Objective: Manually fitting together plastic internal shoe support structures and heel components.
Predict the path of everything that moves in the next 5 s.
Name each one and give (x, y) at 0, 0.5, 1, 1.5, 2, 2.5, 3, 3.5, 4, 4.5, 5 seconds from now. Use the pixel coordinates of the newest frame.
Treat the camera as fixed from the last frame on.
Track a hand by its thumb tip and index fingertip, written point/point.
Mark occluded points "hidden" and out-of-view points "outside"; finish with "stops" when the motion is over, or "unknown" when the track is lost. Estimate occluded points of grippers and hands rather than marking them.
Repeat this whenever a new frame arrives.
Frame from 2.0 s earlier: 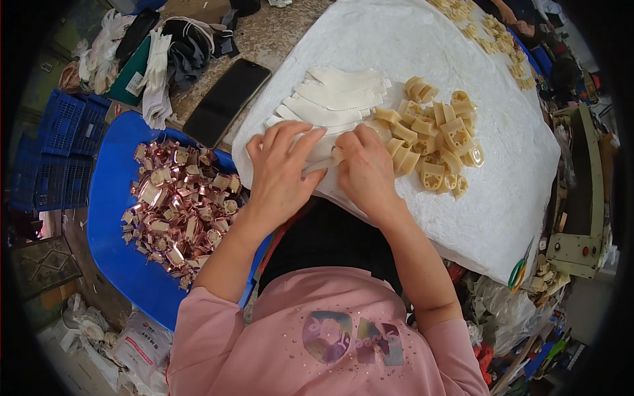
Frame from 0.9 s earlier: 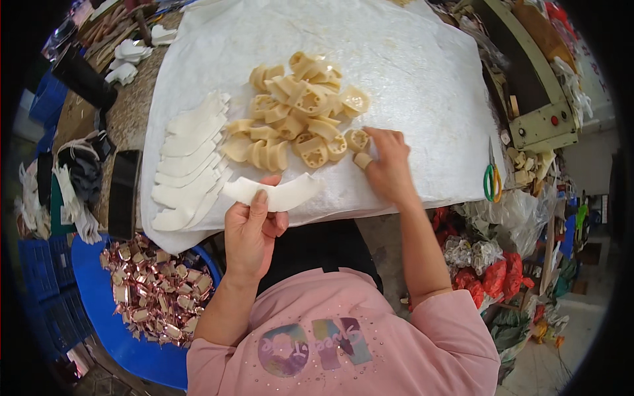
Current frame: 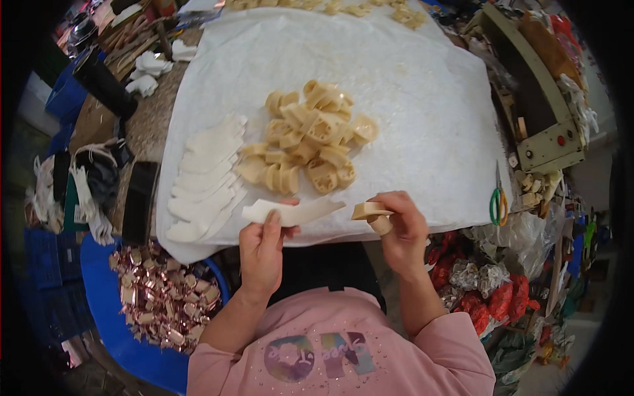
white-backed metallic pink wrap strip: (293, 213) (283, 226) (284, 228) (289, 224) (307, 231) (313, 240) (308, 243) (309, 244) (296, 212) (319, 237) (320, 238)
beige plastic heel block: (369, 211) (307, 243) (309, 241) (309, 230) (310, 231) (322, 240) (313, 246) (314, 243) (286, 230) (321, 247) (313, 241)
left hand: (272, 212)/(293, 204) (273, 227)/(300, 212) (278, 230)/(301, 216) (281, 232)/(291, 219) (302, 239)/(299, 224) (309, 249)/(306, 225) (317, 242)/(307, 239) (315, 249)/(308, 240) (285, 243)/(281, 243) (312, 255)/(312, 254) (305, 248)/(299, 252)
right hand: (370, 221)/(374, 198) (320, 237)/(317, 232) (321, 236)/(318, 229) (324, 232)/(320, 226) (329, 245)/(316, 238) (320, 249)/(318, 238) (323, 257)/(313, 251) (314, 250)/(317, 239) (323, 261)/(325, 244) (345, 236)/(325, 232) (330, 237)/(317, 221)

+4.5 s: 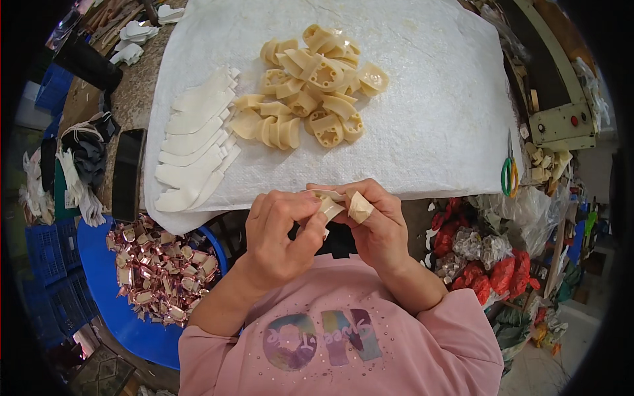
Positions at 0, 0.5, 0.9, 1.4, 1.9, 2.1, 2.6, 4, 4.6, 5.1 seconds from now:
white-backed metallic pink wrap strip: (325, 196) (326, 197) (324, 204) (321, 186) (325, 196) (321, 191) (314, 199) (317, 189) (313, 200) (312, 185)
beige plastic heel block: (329, 208) (317, 201) (319, 206) (323, 193) (327, 201) (319, 188) (318, 200) (318, 194) (321, 206) (313, 191)
left hand: (318, 218)/(318, 217) (309, 210)/(302, 214) (320, 210)/(310, 213) (318, 192)/(307, 187) (324, 201)/(312, 193) (314, 202)/(313, 202) (310, 199)/(315, 154) (308, 194)/(307, 150) (298, 211)/(300, 142) (286, 193)/(288, 137)
right hand: (355, 195)/(332, 191) (338, 196)/(323, 178) (323, 204)/(315, 179) (329, 186)/(326, 175) (329, 197)/(333, 184) (334, 193)/(326, 160) (315, 216)/(318, 176) (330, 195)/(308, 173) (323, 178)/(320, 179) (336, 187)/(327, 175)

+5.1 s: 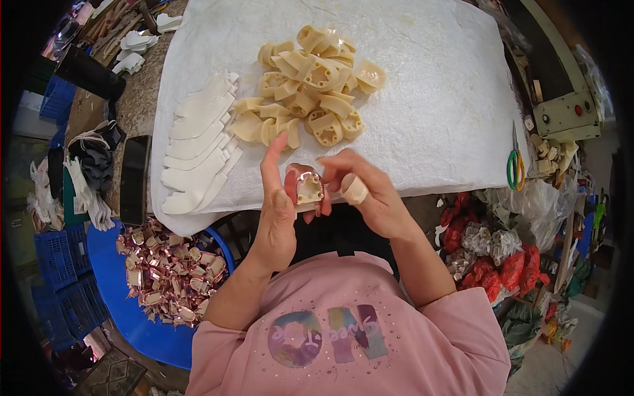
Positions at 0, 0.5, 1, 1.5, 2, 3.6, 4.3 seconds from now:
white-backed metallic pink wrap strip: (308, 184) (310, 197) (317, 199) (321, 187) (309, 185) hidden hidden
white-backed metallic pink wrap strip: hidden hidden hidden hidden hidden (195, 191) (205, 205)
left hand: (280, 193)/(285, 138) (323, 207)/(308, 169) (325, 202)/(310, 171) (335, 191)/(306, 173) (319, 185)/(289, 174) (209, 202)/(175, 170) (210, 209)/(194, 177)
right hand: (333, 185)/(323, 174) (330, 171)/(321, 174) (326, 170)/(321, 174) (335, 165)/(315, 167) (322, 162)/(301, 160) (204, 181)/(202, 172) (222, 203)/(204, 203)

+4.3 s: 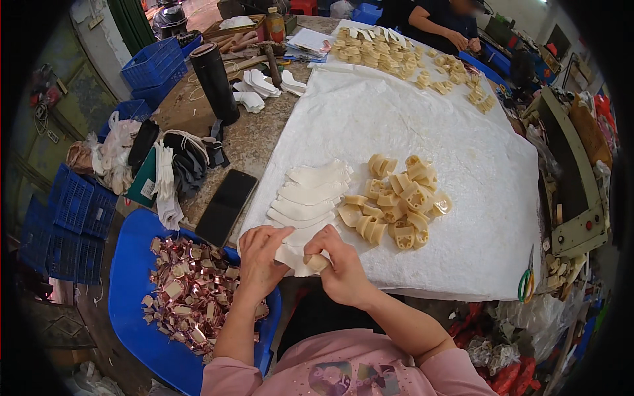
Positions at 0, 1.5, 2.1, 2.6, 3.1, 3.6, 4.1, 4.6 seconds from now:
white-backed metallic pink wrap strip: (295, 257) (397, 253) (388, 251) (379, 251) (372, 256) (380, 263) stops
beige plastic heel block: (420, 238) (427, 235) (443, 231) (441, 235) (450, 246) (411, 277) (401, 277) (401, 270)
left hand: (287, 261)/(290, 232) (398, 251)/(407, 243) (393, 250)/(401, 246) (383, 251)/(392, 247) (369, 251)/(383, 249) (380, 266)/(396, 258) (376, 267)/(391, 260) (375, 266)/(377, 259)
right hand: (318, 263)/(310, 258) (433, 244)/(429, 226) (446, 244)/(449, 223) (433, 246)/(436, 232) (445, 254)/(450, 241) (408, 278)/(420, 271) (399, 280)/(410, 270) (404, 283)/(407, 276)

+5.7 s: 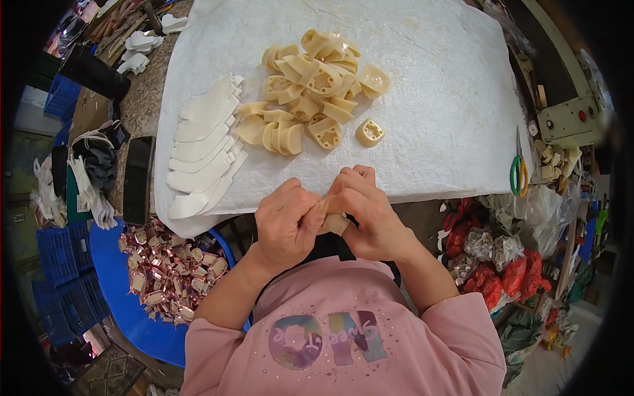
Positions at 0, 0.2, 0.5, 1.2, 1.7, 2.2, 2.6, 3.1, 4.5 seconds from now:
white-backed metallic pink wrap strip: (323, 204) (321, 206) (307, 170) (332, 192) (340, 206) (325, 199) (323, 185) (338, 195) (332, 209)
beige plastic heel block: (330, 207) (330, 207) (296, 183) (337, 200) (337, 211) (331, 200) (334, 194) (335, 196) (336, 214)
left hand: (328, 203)/(318, 203) (335, 209)/(322, 208) (295, 198)/(293, 197) (329, 214)/(330, 212) (326, 215)/(318, 217) (326, 197)/(314, 188) (326, 189)/(320, 188) (330, 197)/(320, 190) (318, 206)/(315, 167)
right hand: (342, 219)/(331, 215) (336, 217)/(332, 209) (328, 214)/(329, 198) (359, 196)/(338, 194) (343, 200)/(330, 180) (338, 176)/(325, 165) (336, 182)/(334, 173) (345, 194)/(341, 180) (328, 209)/(310, 198)

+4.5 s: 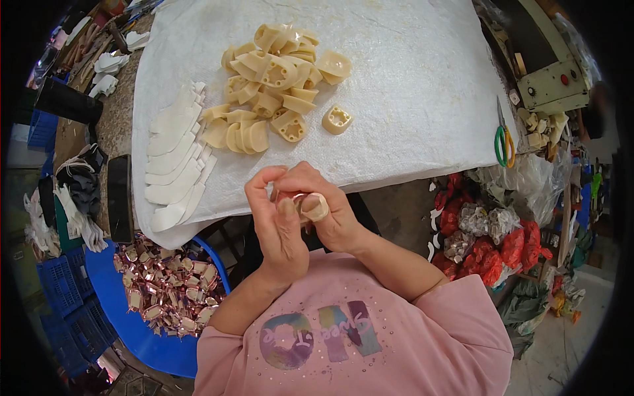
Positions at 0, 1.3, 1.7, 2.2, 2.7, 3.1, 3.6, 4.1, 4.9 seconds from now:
white-backed metallic pink wrap strip: (300, 203) (291, 201) (291, 204) (303, 203) (290, 197) (235, 198) (132, 274) (126, 301) (126, 301)
beige plastic heel block: (305, 208) (292, 192) (293, 197) (302, 201) (289, 198) (233, 198) (131, 274) (126, 301) (126, 301)
left hand: (282, 202)/(279, 163) (304, 205)/(287, 172) (309, 205)/(294, 175) (315, 199)/(293, 183) (302, 191)/(276, 181) (251, 195)/(221, 183) (141, 263)/(122, 267) (148, 239)/(138, 223) (192, 183)/(186, 169)
right hand: (296, 203)/(278, 195) (308, 168)/(300, 170) (301, 181)/(305, 184) (306, 174)/(290, 177) (301, 180)/(283, 171) (306, 277)/(289, 244) outside (209, 191)/(195, 180) (183, 149)/(184, 146)

